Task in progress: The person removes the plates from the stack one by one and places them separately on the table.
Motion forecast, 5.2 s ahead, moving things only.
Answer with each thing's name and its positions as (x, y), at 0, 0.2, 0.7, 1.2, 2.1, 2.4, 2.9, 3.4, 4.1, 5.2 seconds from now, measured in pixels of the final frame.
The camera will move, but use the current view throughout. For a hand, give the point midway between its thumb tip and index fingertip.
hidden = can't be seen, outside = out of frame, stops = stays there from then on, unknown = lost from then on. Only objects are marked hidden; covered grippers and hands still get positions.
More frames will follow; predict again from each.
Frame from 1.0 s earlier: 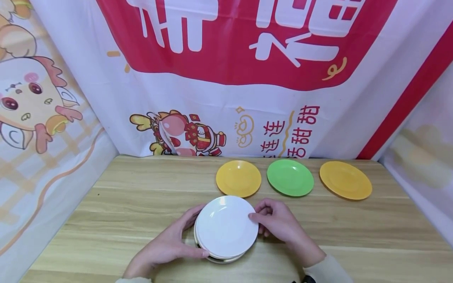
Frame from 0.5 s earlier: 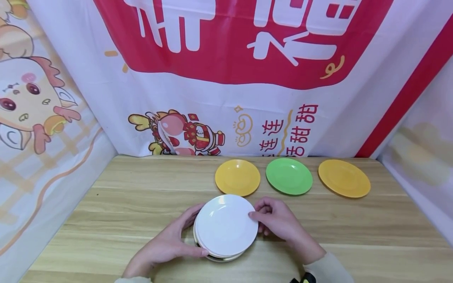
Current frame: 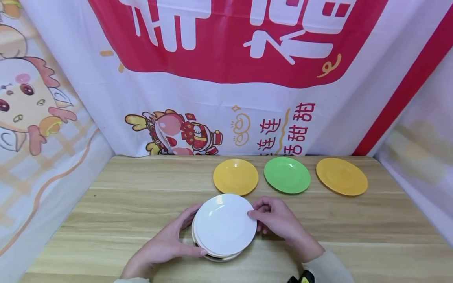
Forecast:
white plate: (225, 224) (225, 224) (226, 223) (231, 221) (235, 217) (236, 216) (242, 205) (269, 200) (315, 212) (338, 219)
right hand: (246, 212) (246, 212) (247, 211) (248, 208) (253, 204) (253, 203) (260, 195) (287, 194) (333, 210) (353, 217)

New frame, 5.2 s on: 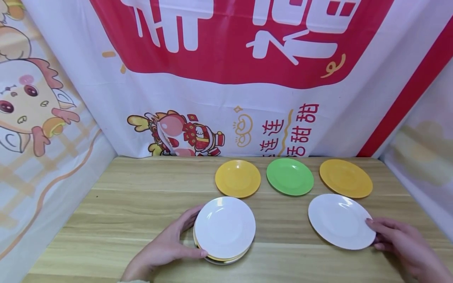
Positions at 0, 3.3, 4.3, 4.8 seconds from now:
white plate: (342, 222) (365, 232) stops
right hand: (358, 220) (386, 232) (314, 203) (257, 211)

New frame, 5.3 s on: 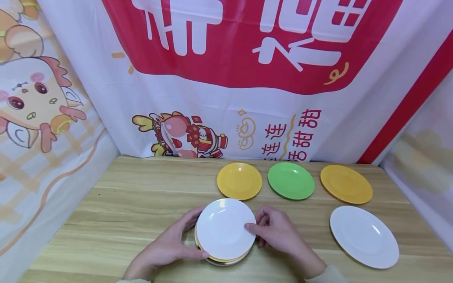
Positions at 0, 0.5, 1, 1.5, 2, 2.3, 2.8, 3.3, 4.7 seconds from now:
white plate: (226, 229) (228, 229) (232, 227) (240, 226) (240, 226) (239, 226) (241, 226) (241, 226) (257, 219)
left hand: (206, 227) (207, 228) (211, 228) (214, 228) stops
right hand: (246, 223) (247, 223) (250, 222) (257, 219) (257, 218) (257, 216) (258, 215) (259, 214) (273, 206)

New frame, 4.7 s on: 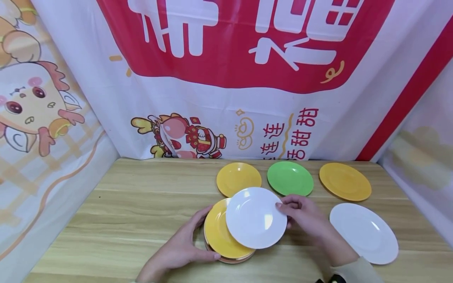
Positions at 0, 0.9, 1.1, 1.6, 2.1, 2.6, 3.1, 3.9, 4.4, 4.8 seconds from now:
white plate: (256, 218) (291, 214) (295, 216) (295, 223) (295, 227) stops
right hand: (272, 205) (307, 202) (312, 203) (312, 210) (311, 216) (311, 220) (312, 222) (313, 220) (318, 216) (302, 207)

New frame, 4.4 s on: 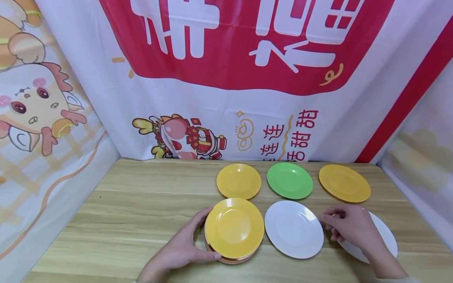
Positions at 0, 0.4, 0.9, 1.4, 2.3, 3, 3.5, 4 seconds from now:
left hand: (216, 228) (215, 229) (215, 229) (215, 229) (216, 227) (214, 217) (209, 222) (207, 220)
right hand: (318, 216) (301, 208) (267, 225) (249, 229) (244, 227) stops

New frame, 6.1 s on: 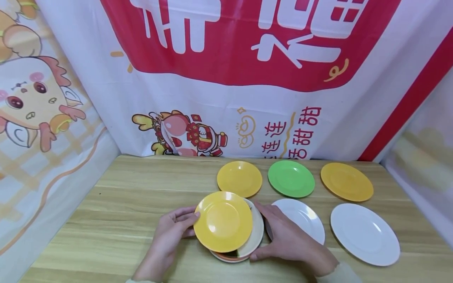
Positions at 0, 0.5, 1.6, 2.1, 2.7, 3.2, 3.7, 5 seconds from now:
yellow plate: (223, 222) (223, 220) (223, 220) (215, 207) (183, 185) (187, 180) (191, 178) (187, 175)
left hand: (195, 211) (195, 210) (196, 210) (188, 200) (159, 185) (163, 181) (168, 179) (163, 177)

